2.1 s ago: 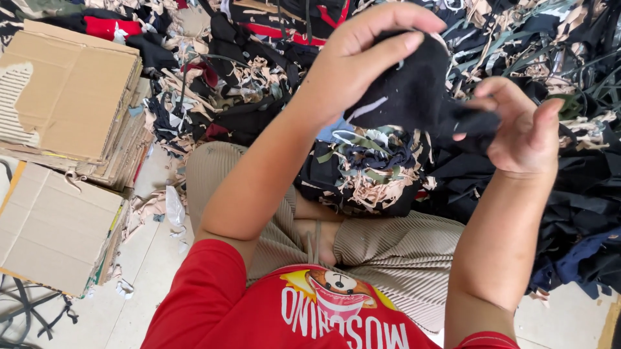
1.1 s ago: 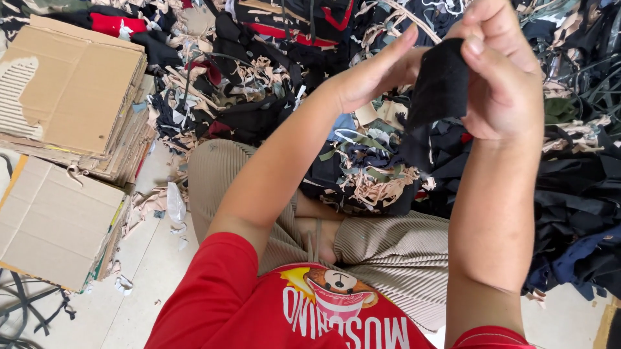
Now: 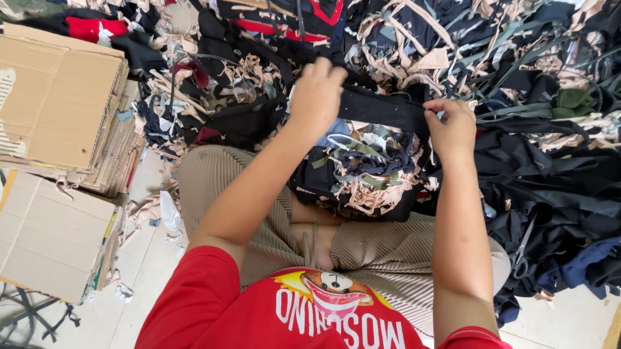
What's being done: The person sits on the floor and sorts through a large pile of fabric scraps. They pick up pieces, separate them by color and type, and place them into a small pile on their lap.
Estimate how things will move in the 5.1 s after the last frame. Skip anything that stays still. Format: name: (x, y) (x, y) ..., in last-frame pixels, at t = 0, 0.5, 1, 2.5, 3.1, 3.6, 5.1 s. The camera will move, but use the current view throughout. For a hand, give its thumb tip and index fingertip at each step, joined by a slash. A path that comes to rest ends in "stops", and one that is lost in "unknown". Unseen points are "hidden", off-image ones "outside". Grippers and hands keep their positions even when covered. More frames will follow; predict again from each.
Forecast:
wide rectangular black fabric piece: (378, 107) (365, 101) stops
crumpled navy fabric scrap: hidden (407, 128) (384, 137) (367, 151) hidden hidden (332, 174)
left hand: (341, 93)/(342, 80) (407, 149)/(413, 112) (369, 153)/(376, 116) (361, 159)/(368, 141) (366, 153)/(372, 127) (374, 166)/(382, 147) (452, 169)/(437, 162)
right hand: (426, 115)/(429, 108) (417, 138)/(414, 122) (400, 143)/(410, 131) (395, 166)/(395, 155) (383, 151)/(388, 128) (365, 197)/(369, 187) (458, 181)/(470, 173)

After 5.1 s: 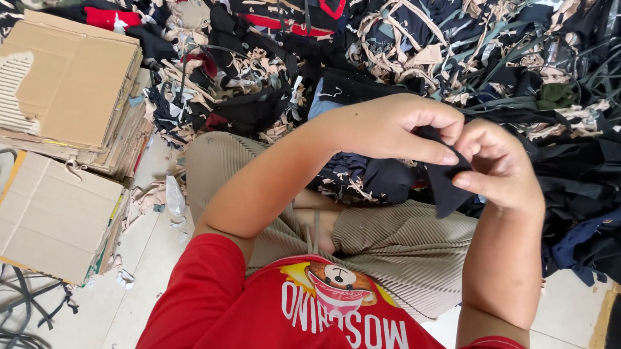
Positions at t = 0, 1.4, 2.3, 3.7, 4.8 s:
tapered black fabric piece: (444, 174) (382, 145) (381, 128) stops
narrow black fabric piece: (390, 178) (390, 178) (382, 171) (400, 159) (371, 162)
left hand: (451, 159)/(437, 153) (317, 124)/(316, 116) (382, 182)/(374, 167) (401, 132)/(404, 135) (306, 154)/(310, 150)
right hand: (455, 175)/(466, 167) (454, 150)/(457, 145) (403, 172)/(404, 168) (451, 141)/(425, 140) (439, 166)/(424, 170)

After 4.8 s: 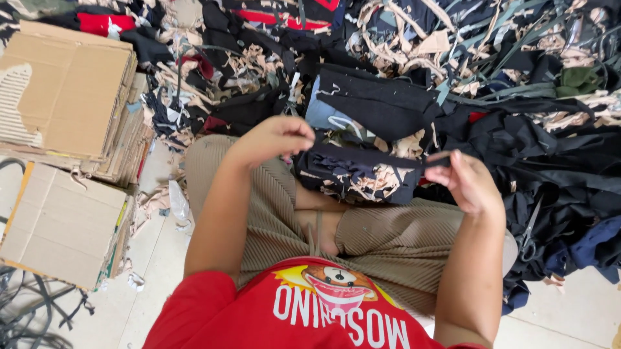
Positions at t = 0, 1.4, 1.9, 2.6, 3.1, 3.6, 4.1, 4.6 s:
narrow black fabric piece: (369, 157) (379, 105) (368, 92) stops
L-shaped black fabric piece: hidden hidden hidden (529, 114) (593, 115) (542, 141) (466, 185) (338, 227)
left hand: (308, 146)/(312, 142) (342, 111)/(339, 96) (403, 124)/(405, 121) (499, 119)/(496, 108) (578, 88)/(602, 82) (556, 102)/(558, 98) (484, 134)/(485, 125) (342, 208)/(344, 196)
right hand: (450, 153)/(434, 158) (419, 131)/(423, 126) (462, 145)/(461, 142) (531, 129)/(545, 103) (591, 142)/(618, 141) (569, 156)/(594, 134) (504, 154)/(524, 125) (412, 216)/(414, 206)

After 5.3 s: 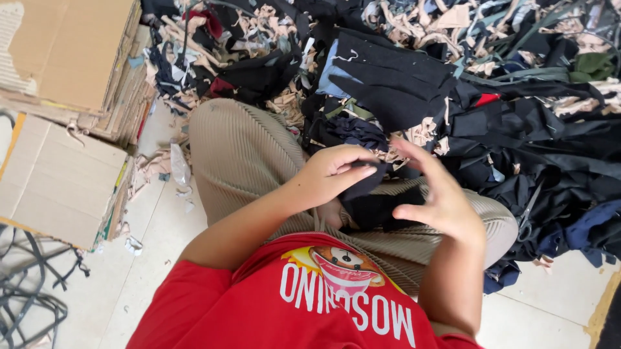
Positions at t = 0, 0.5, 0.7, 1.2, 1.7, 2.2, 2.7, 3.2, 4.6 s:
L-shaped black fabric piece: (367, 176) outside (386, 52) (371, 107) (364, 112) (364, 112) (364, 112) hidden hidden
angular black fabric piece: (383, 210) (383, 210) (383, 210) (383, 210) (391, 194) (463, 167) (460, 72) (396, 141) (387, 137)
left hand: (372, 165)/(378, 154) outside (341, 83)/(339, 70) (321, 124)/(318, 108) (389, 171)/(393, 158) (438, 164)/(425, 163) (416, 47)/(433, 17) (342, 129)/(344, 102) (460, 138)/(473, 129)
right hand: (394, 219)/(394, 146) (485, 65)/(482, 57) (464, 106)/(473, 94) (426, 161)/(438, 140) (406, 192)/(410, 184) (533, 178)/(492, 124) (490, 127)/(483, 126) (448, 152)/(447, 151) (497, 128)/(497, 126)

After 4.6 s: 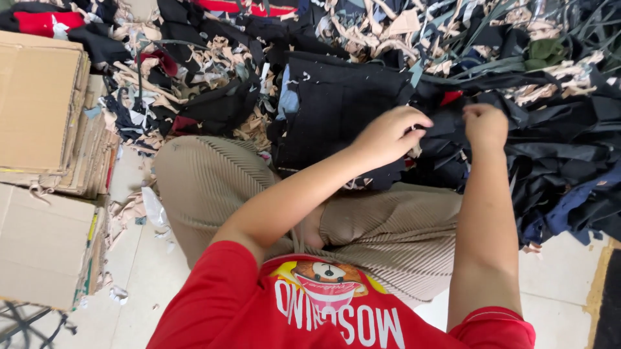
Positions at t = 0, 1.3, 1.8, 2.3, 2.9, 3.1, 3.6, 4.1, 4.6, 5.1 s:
long black fabric strip: (446, 120) (413, 151) (389, 131) (408, 115) (410, 122) (409, 126) (379, 116) stops
long black fabric strip: hidden hidden hidden hidden hidden hidden hidden hidden (401, 171) (393, 148)
left hand: (420, 129)/(431, 119) (386, 197)/(391, 197) (346, 158)/(344, 161) (418, 44)/(416, 46) (397, 69)/(395, 69) (398, 68)/(395, 72) (400, 136)/(404, 105) (390, 146)/(398, 111) (376, 184)/(372, 183) (418, 117)/(417, 118)
right hand: (462, 114)/(462, 112) (458, 90)/(454, 83) (444, 94)/(444, 80) (393, 181)/(397, 177) (388, 196)/(390, 186) (385, 195)/(387, 185) (395, 181)/(395, 165) (401, 185)/(402, 171) (402, 184)/(401, 172) (446, 76)/(405, 88)

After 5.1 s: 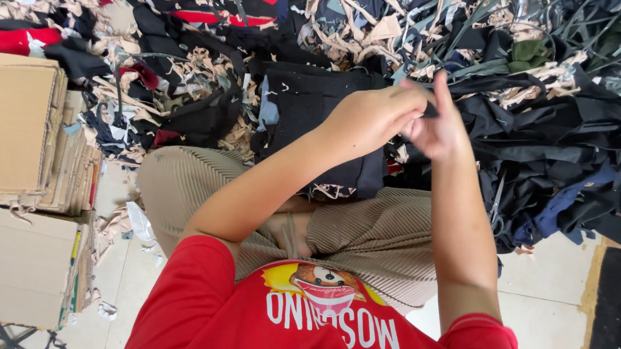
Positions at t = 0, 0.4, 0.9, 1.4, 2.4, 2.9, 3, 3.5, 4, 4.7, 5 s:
long black fabric strip: (381, 152) (373, 130) (380, 118) stops
large black fabric piece: hidden hidden hidden hidden (484, 128) (519, 110) (523, 98) (598, 100) (519, 129) (358, 55) (322, 75)
left hand: (409, 117)/(409, 118) (359, 186)/(363, 187) (356, 199)/(356, 199) (381, 155)/(375, 158) (381, 147)/(377, 143) (500, 143)/(503, 90) (511, 110)/(519, 89) (491, 130)/(473, 106) (422, 144)/(449, 81) (280, 57)/(274, 36) (280, 143)/(287, 128)
right hand: (438, 74)/(397, 86) (382, 64)/(386, 51) (383, 57)/(387, 33) (432, 151)/(431, 140) (483, 123)/(483, 125) (541, 87)/(551, 87) (557, 83)/(586, 63) outside (596, 54)/(594, 68) (439, 38)/(442, 16) (373, 12)/outside

